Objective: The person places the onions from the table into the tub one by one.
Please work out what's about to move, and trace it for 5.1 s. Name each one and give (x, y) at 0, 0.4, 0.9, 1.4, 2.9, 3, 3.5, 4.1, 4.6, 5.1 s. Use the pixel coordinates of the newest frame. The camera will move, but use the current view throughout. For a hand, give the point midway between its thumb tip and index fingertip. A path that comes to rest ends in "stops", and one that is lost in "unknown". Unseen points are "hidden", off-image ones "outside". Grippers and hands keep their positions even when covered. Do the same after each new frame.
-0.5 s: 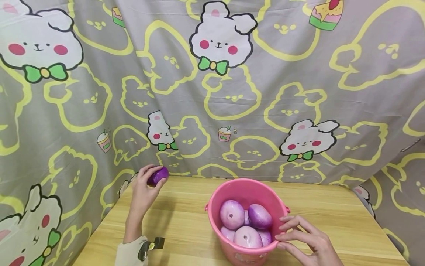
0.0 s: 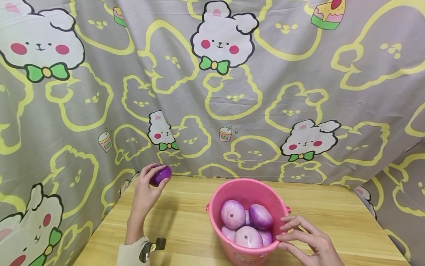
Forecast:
dark purple onion: (161, 175) (162, 175) (164, 174) (167, 173) (178, 173) (180, 174) (186, 176) (192, 179) (199, 184) (205, 187)
left hand: (165, 174) (167, 174) (170, 174) (172, 174) (184, 176) (186, 177) (191, 180) (197, 183) (204, 189) (210, 193)

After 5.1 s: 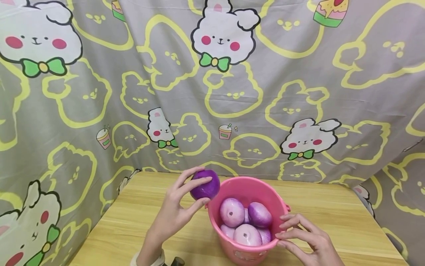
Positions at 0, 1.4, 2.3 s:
dark purple onion: (205, 185) (218, 192) (235, 227)
left hand: (210, 192) (224, 199) (230, 203)

